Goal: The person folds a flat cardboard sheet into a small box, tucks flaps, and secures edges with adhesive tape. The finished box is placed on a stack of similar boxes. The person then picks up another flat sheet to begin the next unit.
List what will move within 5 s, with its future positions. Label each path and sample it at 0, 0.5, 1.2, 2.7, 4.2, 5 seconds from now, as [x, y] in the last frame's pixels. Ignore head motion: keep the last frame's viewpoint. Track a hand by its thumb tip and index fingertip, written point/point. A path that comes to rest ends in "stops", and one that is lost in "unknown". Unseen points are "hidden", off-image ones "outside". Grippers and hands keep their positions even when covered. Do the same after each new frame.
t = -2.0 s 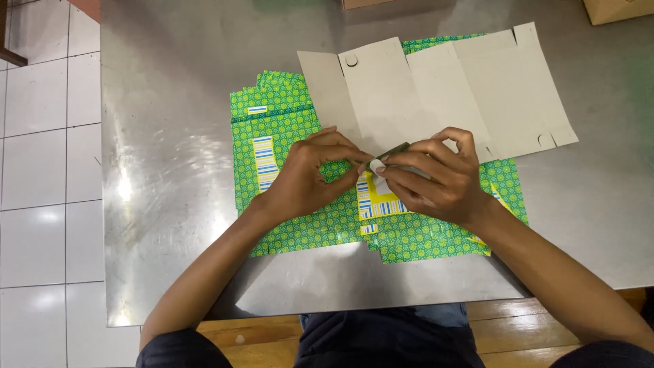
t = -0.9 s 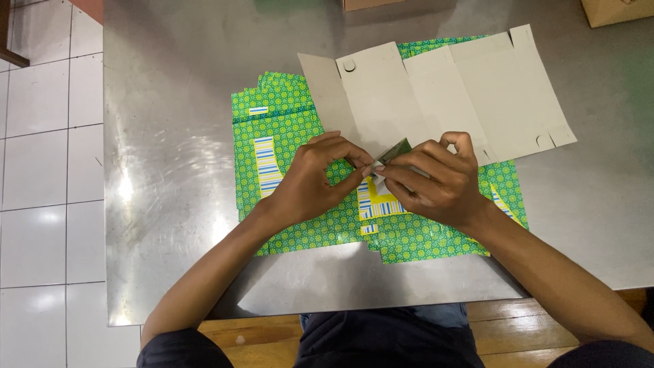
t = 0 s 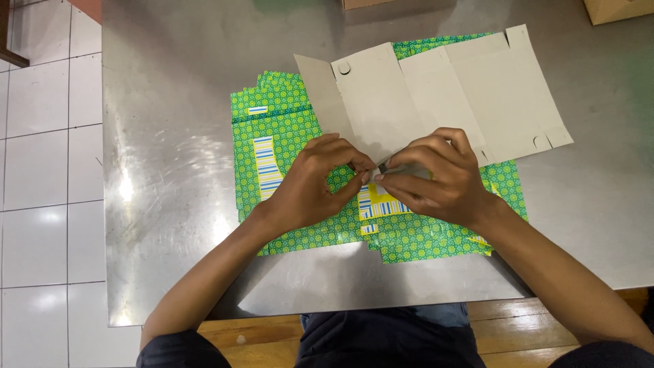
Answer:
green patterned cardboard box blank with gray inside: [429, 106] [426, 108] [424, 109] [448, 145] [405, 120] [409, 129]
left hand: [365, 176]/[374, 171] [372, 186]/[377, 174] [361, 179]/[366, 175] [381, 194]/[371, 195] [357, 163]/[358, 159] [385, 183]/[380, 191]
right hand: [381, 171]/[384, 182] [380, 171]/[388, 164] [391, 165]/[397, 161] [378, 192]/[375, 194] [424, 165]/[422, 152] [420, 179]/[406, 179]

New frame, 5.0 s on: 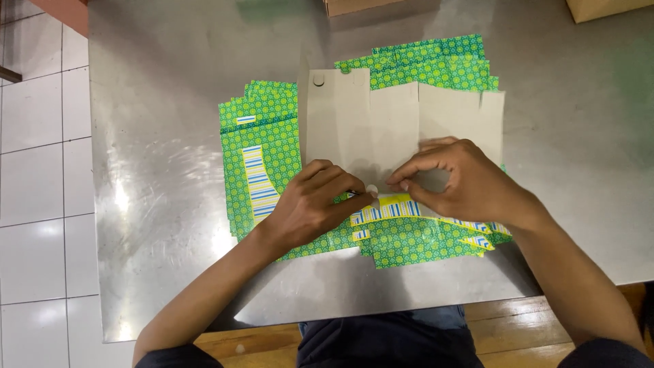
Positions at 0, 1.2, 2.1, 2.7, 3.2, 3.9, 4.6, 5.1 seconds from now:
green patterned cardboard box blank with gray inside: [393, 137] [384, 136] [384, 137] [383, 140] [382, 138] [398, 152] [401, 163] [401, 162]
left hand: [372, 192]/[367, 199] [376, 197]/[376, 204] [375, 196]/[379, 200] [376, 194]/[376, 204] [374, 191]/[376, 199] [386, 216]/[391, 221] [386, 212]/[388, 221] [386, 215]/[372, 221]
right hand: [407, 186]/[392, 186] [396, 187]/[389, 179] [392, 187]/[384, 185] [395, 187]/[382, 182] [395, 189]/[385, 186] [397, 206]/[398, 213] [394, 204]/[397, 209] [386, 205]/[387, 211]

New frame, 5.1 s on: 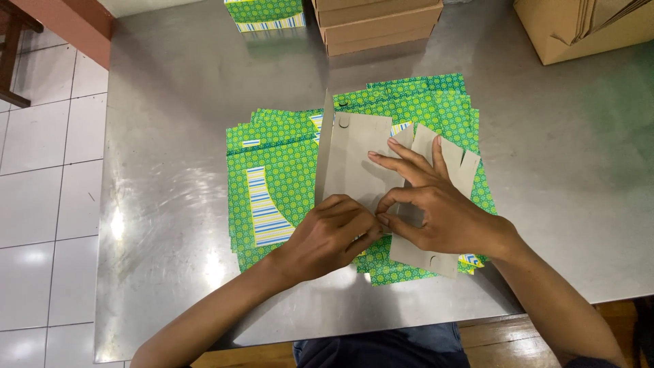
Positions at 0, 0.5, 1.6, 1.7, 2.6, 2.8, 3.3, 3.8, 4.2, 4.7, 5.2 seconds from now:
green patterned cardboard box blank with gray inside: [393, 180] [385, 175] [327, 163] [323, 164] [331, 163] [339, 161] [339, 161] [343, 157] [347, 149] [349, 135] [333, 139]
left hand: [381, 227]/[368, 233] [373, 228]/[357, 229] [325, 226]/[333, 242] [331, 224]/[340, 235] [373, 248]/[359, 236] [364, 273]/[366, 224] [334, 199]/[334, 199] [380, 242]/[361, 206] [365, 217]/[360, 225] [375, 172]/[372, 166] [386, 171]/[389, 166]
right hand: [380, 219]/[381, 225] [384, 244]/[377, 229] [392, 204]/[367, 207] [387, 209]/[373, 215] [384, 207]/[379, 210] [413, 173]/[408, 181] [409, 226]/[397, 214] [409, 179]/[415, 171] [418, 150]/[417, 149] [428, 131]/[425, 139] [405, 160]/[396, 157]

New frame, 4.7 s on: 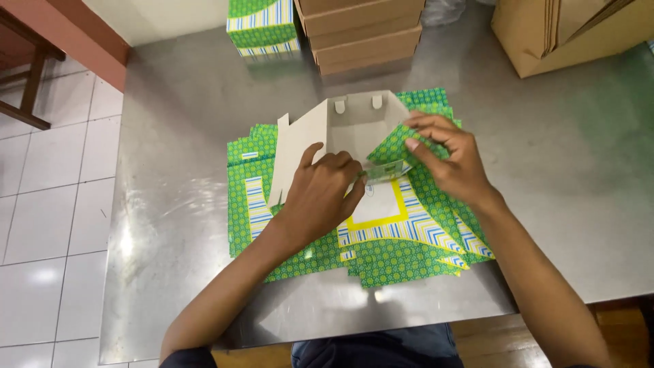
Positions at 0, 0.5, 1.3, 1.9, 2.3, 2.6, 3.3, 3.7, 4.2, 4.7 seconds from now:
green patterned cardboard box blank with gray inside: [335, 145] [321, 148] [314, 149] [311, 147] [311, 148] [311, 144] [311, 146] [311, 148] [311, 151] [309, 154]
left hand: [360, 178]/[358, 173] [371, 177]/[373, 172] [364, 177]/[368, 172] [358, 173]/[359, 164] [363, 170]/[375, 162] [361, 174]/[368, 172] [362, 172]/[368, 169] [359, 174]/[370, 168] [359, 174]/[371, 165] [363, 176]/[374, 170]
right hand: [406, 139]/[405, 147] [387, 167]/[379, 164] [381, 174]/[373, 167] [386, 178]/[390, 185] [383, 174]/[376, 178] [372, 183]/[376, 191] [375, 177]/[374, 187] [374, 180]/[372, 183] stops

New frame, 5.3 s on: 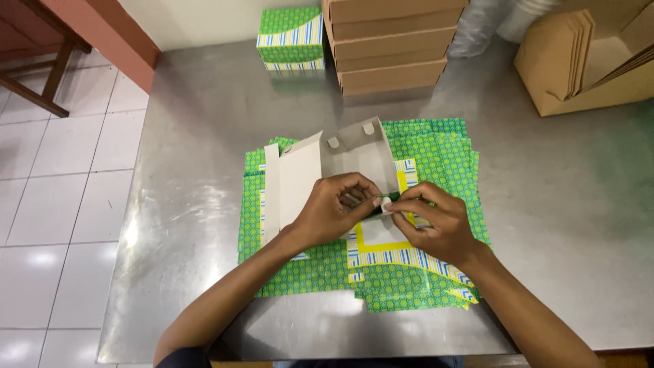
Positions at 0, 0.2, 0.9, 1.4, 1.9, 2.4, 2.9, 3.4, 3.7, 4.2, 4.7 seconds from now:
green patterned cardboard box blank with gray inside: [328, 175] [329, 175] [327, 175] [324, 177] [326, 176] [329, 177] [333, 176] [346, 172] [344, 173] [357, 166] [371, 180]
left hand: [378, 204]/[379, 196] [378, 204]/[379, 197] [378, 211]/[382, 204] [380, 211]/[383, 209] [377, 207]/[378, 207] [378, 208]/[380, 209] [379, 214]/[385, 211] [340, 210]/[351, 202] [357, 206]/[360, 199] [348, 177]/[355, 164] [365, 199]/[372, 193]
right hand: [393, 206]/[390, 211] [392, 209]/[389, 213] [394, 206]/[390, 208] [395, 212]/[387, 201] [390, 217]/[394, 210] [382, 219]/[386, 217] [390, 212]/[396, 210] [417, 187]/[426, 185] [393, 210]/[393, 190] [415, 192]/[417, 193] [393, 208]/[390, 218]

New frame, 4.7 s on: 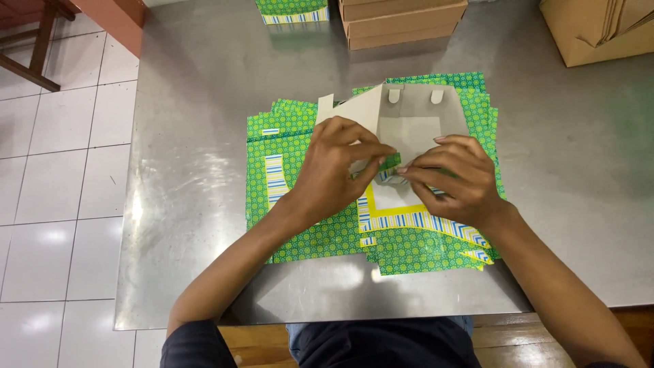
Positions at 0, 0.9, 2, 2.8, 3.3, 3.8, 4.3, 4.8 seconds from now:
green patterned cardboard box blank with gray inside: [386, 137] [393, 144] [404, 166] [401, 170] [399, 168] [405, 171] [399, 172] [398, 173]
left hand: [380, 158]/[389, 151] [385, 170]/[396, 161] [393, 218]/[421, 178] [392, 222]/[411, 192] [394, 215]/[413, 193] [388, 216]/[421, 212] [389, 208]/[415, 190] [382, 217]/[412, 200]
right hand: [410, 167]/[407, 178] [401, 171]/[407, 191] [410, 206]/[401, 206] [410, 202]/[402, 207] [407, 201]/[396, 205] [423, 222]/[414, 223] [412, 207]/[412, 213] [411, 211]/[414, 226]

